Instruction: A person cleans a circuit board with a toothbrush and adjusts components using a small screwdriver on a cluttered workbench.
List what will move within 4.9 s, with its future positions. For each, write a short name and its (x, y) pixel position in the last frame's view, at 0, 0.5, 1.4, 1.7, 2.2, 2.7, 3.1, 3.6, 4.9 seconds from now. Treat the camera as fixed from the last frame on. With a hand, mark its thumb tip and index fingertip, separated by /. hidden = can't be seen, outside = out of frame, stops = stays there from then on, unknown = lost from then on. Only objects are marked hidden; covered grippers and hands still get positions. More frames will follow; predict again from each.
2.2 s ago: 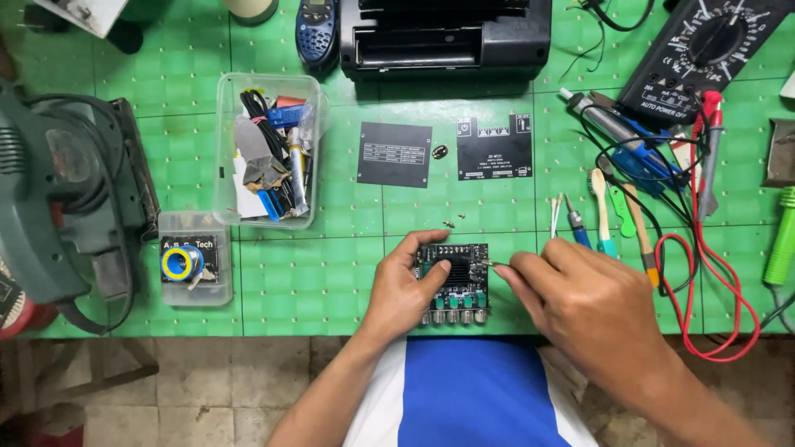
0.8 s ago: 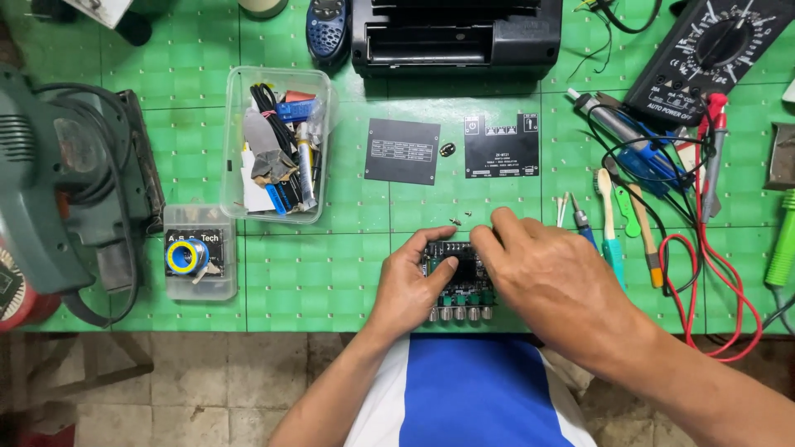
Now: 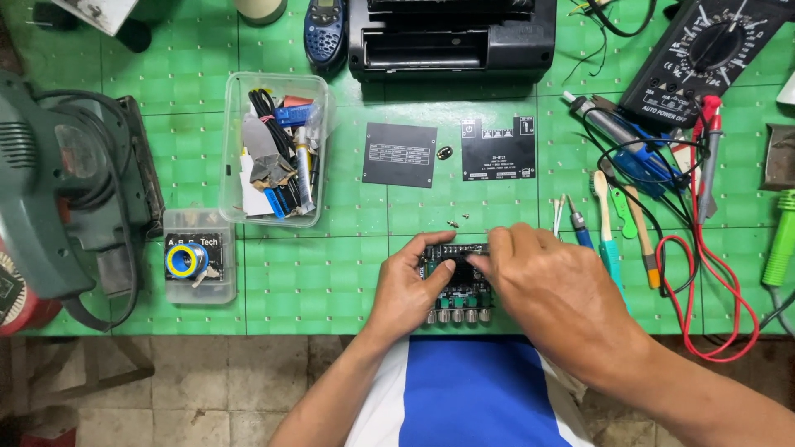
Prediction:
small thin metal screwdriver: (470, 253) (474, 254) (483, 257) (488, 250) (498, 237) (528, 250) (529, 244) (522, 268) hidden
right hand: (489, 252)/(511, 268) (481, 254)/(516, 271) (485, 259)/(512, 277) (531, 265)/(509, 272) (508, 242)/(536, 249) (547, 263)/(564, 269) (549, 258)/(566, 266) (534, 275)/(538, 269) (526, 262)/(515, 268)

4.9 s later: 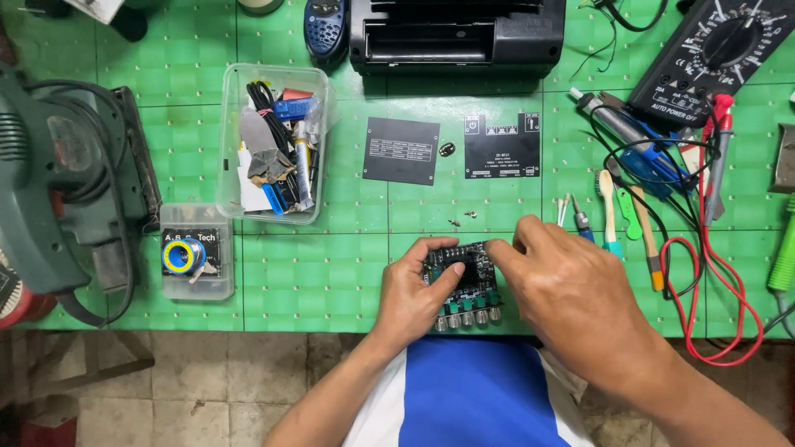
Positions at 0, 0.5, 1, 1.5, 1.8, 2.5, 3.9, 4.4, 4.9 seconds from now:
small thin metal screwdriver: hidden (496, 258) (498, 259) (500, 260) (499, 258) hidden (506, 255) (504, 244) (512, 251)
right hand: (529, 263)/(518, 269) (488, 263)/(522, 270) (508, 267)/(529, 281) (488, 273)/(529, 280) (516, 266)/(528, 276) (537, 265)/(519, 273) (504, 258)/(536, 273) (502, 243)/(532, 261) (522, 252)/(552, 266)

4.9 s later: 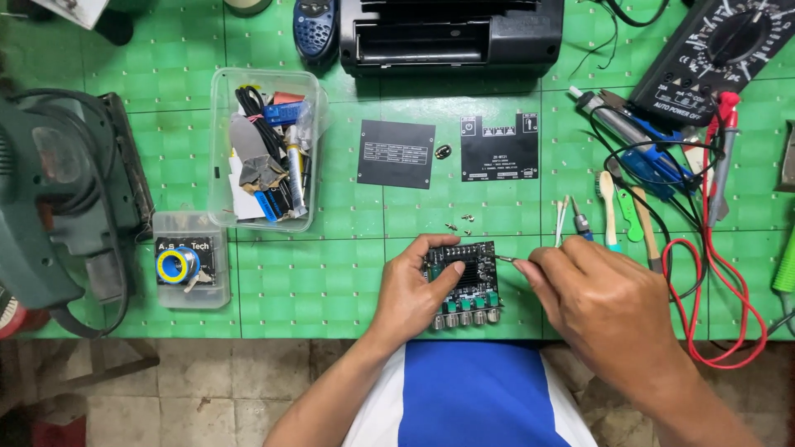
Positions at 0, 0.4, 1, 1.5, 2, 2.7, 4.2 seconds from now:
right hand: (519, 261)/(549, 275) (508, 256)/(545, 279) (529, 268)/(514, 269) (522, 268)/(523, 273) (516, 263)/(530, 274) (530, 268)/(529, 270) (513, 264)/(546, 282)

